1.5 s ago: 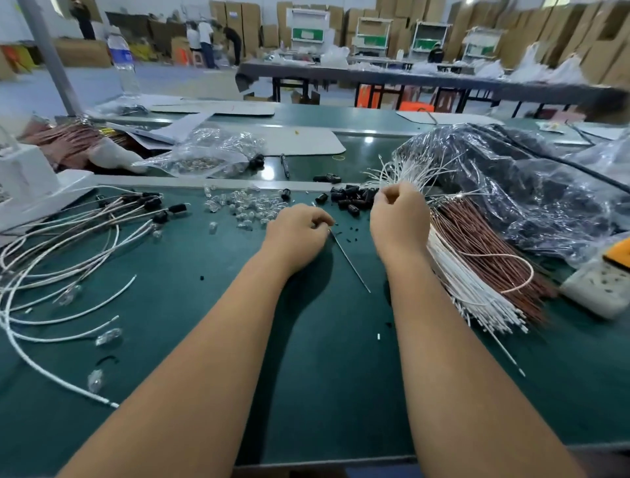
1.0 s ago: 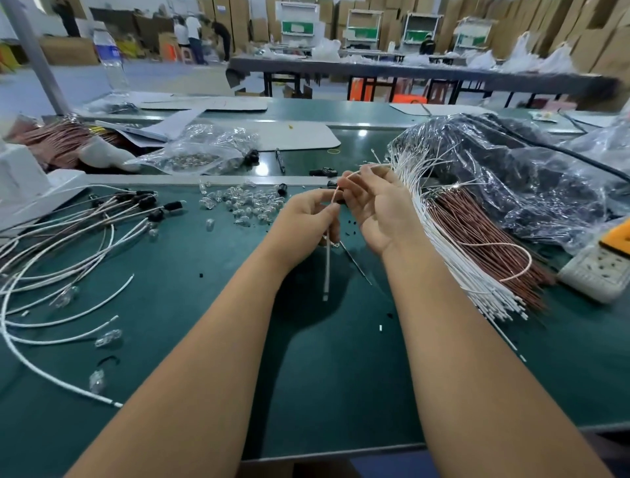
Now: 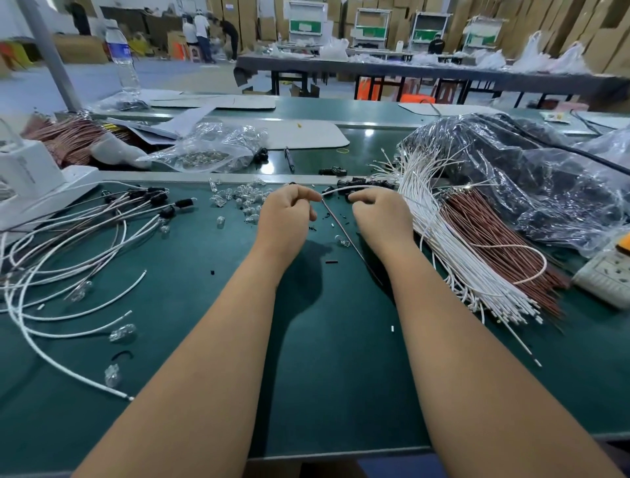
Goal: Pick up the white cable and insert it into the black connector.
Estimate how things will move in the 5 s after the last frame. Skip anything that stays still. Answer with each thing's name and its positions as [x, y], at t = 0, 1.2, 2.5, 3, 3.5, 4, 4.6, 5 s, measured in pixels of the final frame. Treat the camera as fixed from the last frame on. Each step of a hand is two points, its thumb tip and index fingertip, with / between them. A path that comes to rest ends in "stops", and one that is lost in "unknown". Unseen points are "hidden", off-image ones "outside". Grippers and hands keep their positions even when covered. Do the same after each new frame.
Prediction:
white cable: [349, 187] [341, 188] [369, 184] [371, 185] [312, 189] [342, 188] [306, 195] [305, 192]
black connector: hidden [314, 193] [308, 200] [329, 193] [332, 192] [318, 196] [330, 193] [336, 189]
left hand: [297, 203]/[320, 200] [309, 200]/[310, 195] [312, 208]/[315, 195] [323, 196]/[323, 197] [286, 179]/[280, 208] [308, 201]/[327, 186] [285, 201]/[294, 189] [281, 195]/[289, 196]
right hand: [360, 206]/[344, 196] [355, 176]/[341, 185] [332, 199]/[333, 197] [351, 171]/[324, 179] [341, 181]/[335, 190] [320, 195]/[323, 196] [334, 190]/[339, 190] [339, 185]/[344, 186]

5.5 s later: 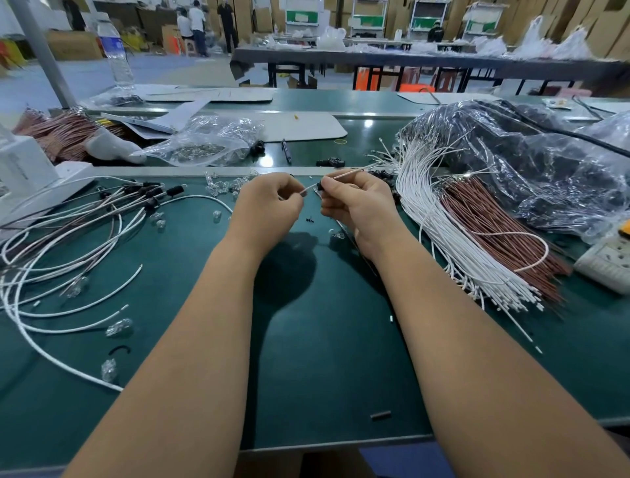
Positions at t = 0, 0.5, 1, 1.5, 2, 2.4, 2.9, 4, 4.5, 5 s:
black connector: [321, 185] [309, 183] [308, 183] [310, 183] [320, 177] [318, 177] [318, 175] [315, 184] [333, 188] [330, 200]
left hand: [294, 195]/[306, 196] [297, 181]/[302, 183] [297, 179]/[301, 188] [297, 184]/[303, 185] [308, 180]/[312, 178] [304, 177]/[308, 173] [305, 178]/[306, 176] [315, 185]/[312, 193] [319, 187]/[324, 195] [322, 196]/[322, 205]
right hand: [322, 184]/[326, 184] [356, 173]/[347, 171] [362, 166]/[355, 159] [360, 163]/[357, 157] [346, 167]/[343, 164] [348, 165]/[335, 172] [341, 175]/[335, 171] [322, 184]/[318, 185] [343, 175]/[341, 180] [455, 199]/[462, 195]

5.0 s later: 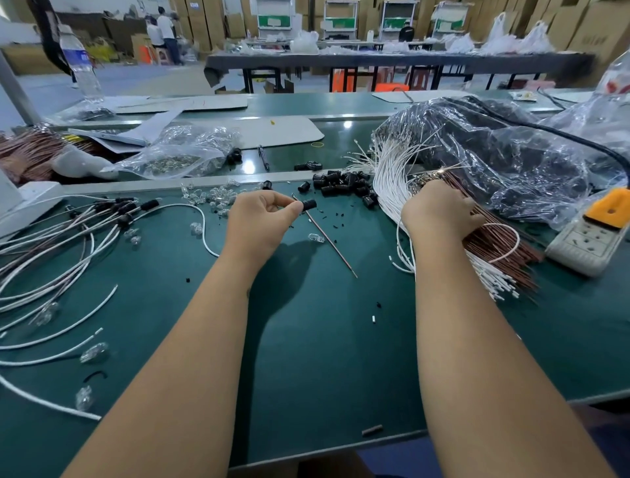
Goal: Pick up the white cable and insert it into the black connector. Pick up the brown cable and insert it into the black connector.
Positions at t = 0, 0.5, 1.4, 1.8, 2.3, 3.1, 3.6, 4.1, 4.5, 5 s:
white cable: [203, 217] [203, 219] [200, 235] [202, 221] [200, 216] [199, 215] [200, 215] [200, 217] [203, 218] [180, 204]
black connector: [308, 205] [306, 206] [236, 158] [271, 179] [283, 188] [283, 184] [287, 184] [294, 190] [298, 188] [319, 177]
brown cable: hidden hidden [315, 164] [341, 172] [372, 164] [365, 162] [369, 161] [362, 155] [358, 164] [338, 171]
left hand: [299, 202]/[300, 211] [293, 199]/[296, 211] [222, 165]/[229, 166] [257, 177]/[260, 184] [270, 187]/[274, 193] [271, 182]/[274, 186] [273, 183]/[277, 186] [282, 189]/[285, 194] [287, 188]/[289, 193] [255, 205]/[255, 208]
right hand: [430, 196]/[437, 191] [442, 189]/[452, 181] [357, 145]/[346, 145] [319, 165]/[308, 173] [339, 167]/[333, 173] [332, 163]/[327, 168] [327, 167]/[321, 174] [309, 174]/[307, 181] [306, 176]/[295, 188] [324, 171]/[322, 174]

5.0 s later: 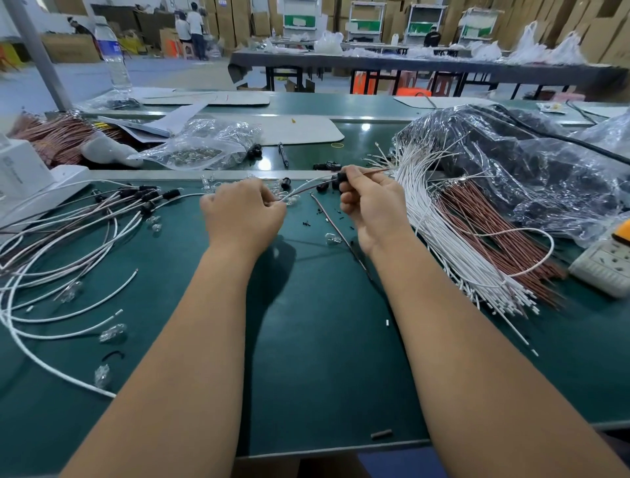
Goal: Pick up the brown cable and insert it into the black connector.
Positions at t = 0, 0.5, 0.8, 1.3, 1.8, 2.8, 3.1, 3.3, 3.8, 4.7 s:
white cable: [202, 195] [221, 209] stops
black connector: [340, 177] [317, 186] [318, 187] [319, 194] [320, 187] [323, 185] [323, 188] [320, 187] [316, 191] [317, 194]
brown cable: [359, 172] [300, 192] [292, 196] [299, 204] [222, 233] [224, 237] [222, 237] [221, 238] [214, 239] [218, 244]
left hand: [274, 201]/[274, 204] [303, 192]/[306, 204] [298, 193]/[300, 205] [309, 201]/[313, 213] [307, 191]/[309, 197] [312, 194]/[313, 204] [307, 196]/[315, 206] [305, 193]/[312, 205] [306, 197]/[319, 203] [306, 197]/[314, 208]
right hand: [345, 171]/[343, 174] [321, 180]/[316, 180] [351, 167]/[347, 178] [345, 170]/[340, 170] [337, 176]/[332, 177] [339, 174]/[334, 178] [335, 177]/[331, 184] [332, 177]/[330, 184] [319, 187]/[322, 186] [335, 190]/[334, 189]

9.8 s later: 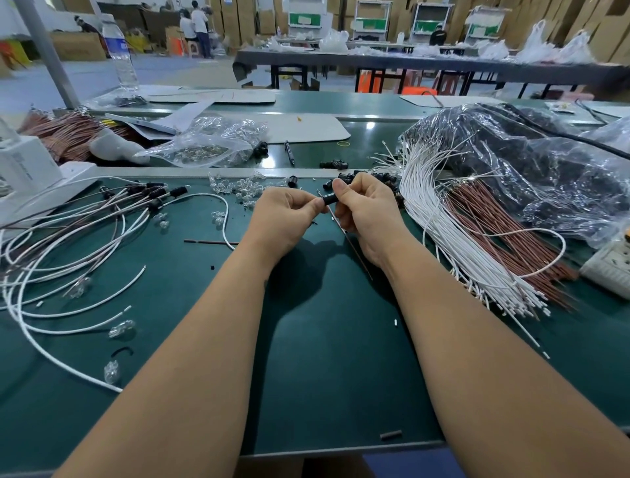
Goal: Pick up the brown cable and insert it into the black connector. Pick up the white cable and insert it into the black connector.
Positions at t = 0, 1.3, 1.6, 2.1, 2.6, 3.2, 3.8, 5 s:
white cable: [226, 210] [95, 90] outside [50, 238] hidden hidden hidden hidden
black connector: [330, 198] [189, 125] [169, 183] stops
brown cable: [222, 242] [103, 93] [112, 200] [74, 221] hidden hidden hidden hidden
white cable: hidden hidden hidden hidden hidden [321, 188] [318, 206] [318, 199]
left hand: [321, 199]/[328, 209] [62, 84]/[82, 79] [95, 225]/[102, 229] [310, 198]/[323, 195] [331, 215]/[348, 207] [309, 180]/[332, 187] [307, 182]/[320, 179] [314, 173]/[310, 174]
right hand: [334, 181]/[346, 197] [310, 194]/[315, 203] [313, 197]/[314, 208] [379, 189]/[377, 188] [420, 206]/[413, 194] [324, 196]/[328, 182] [359, 200]/[355, 187] [316, 206]/[335, 219]

